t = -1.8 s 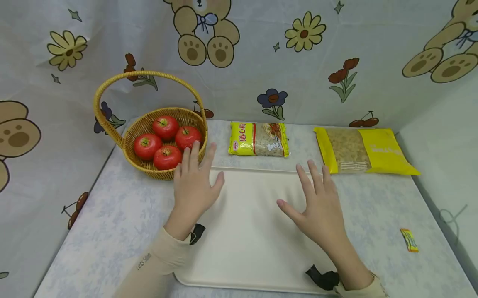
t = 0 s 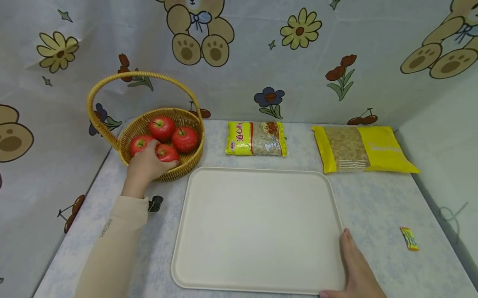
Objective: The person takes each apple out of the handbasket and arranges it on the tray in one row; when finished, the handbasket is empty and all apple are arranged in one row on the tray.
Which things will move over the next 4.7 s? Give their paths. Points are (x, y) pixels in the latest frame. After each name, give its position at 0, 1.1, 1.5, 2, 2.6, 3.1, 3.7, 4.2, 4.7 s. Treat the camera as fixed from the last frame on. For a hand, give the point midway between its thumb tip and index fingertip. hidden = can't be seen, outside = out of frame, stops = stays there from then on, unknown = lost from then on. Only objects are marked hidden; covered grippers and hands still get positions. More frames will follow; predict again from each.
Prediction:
red apple: (167, 155) (308, 197) (325, 202) (330, 200) (325, 200) stops
red apple: (141, 146) (141, 146) (141, 146) (141, 146) (141, 146) (141, 146) (147, 146) (149, 147) (152, 148)
left hand: (170, 152) (315, 198) (333, 205) (338, 200) (317, 191) (199, 152) (148, 145) stops

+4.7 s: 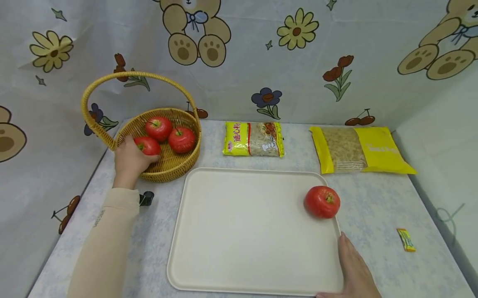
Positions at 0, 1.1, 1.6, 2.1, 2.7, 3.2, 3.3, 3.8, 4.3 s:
red apple: (147, 148) (217, 156) (275, 192) (290, 200) stops
left hand: (146, 146) (223, 155) (281, 190) (296, 199) (299, 199) (293, 195) (284, 191) (211, 160) (181, 138)

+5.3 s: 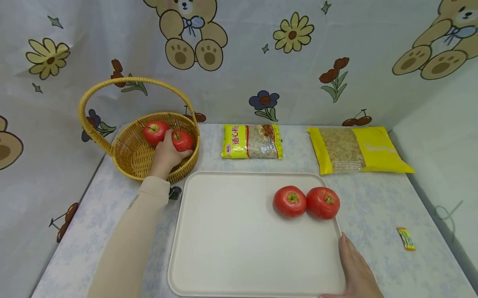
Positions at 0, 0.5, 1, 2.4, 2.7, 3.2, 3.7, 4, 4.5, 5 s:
red apple: (181, 142) (178, 138) (220, 156) (259, 201) stops
left hand: (183, 140) (180, 136) (225, 155) (264, 202) (264, 200) (210, 162) (156, 133) stops

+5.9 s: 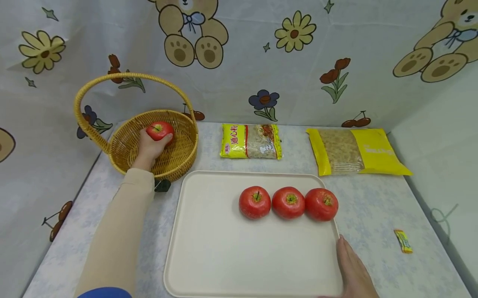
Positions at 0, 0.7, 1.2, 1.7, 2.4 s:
red apple: (160, 132) (177, 137) (215, 185) (219, 194) (220, 198)
left hand: (160, 131) (179, 135) (219, 184) (224, 192) (222, 198)

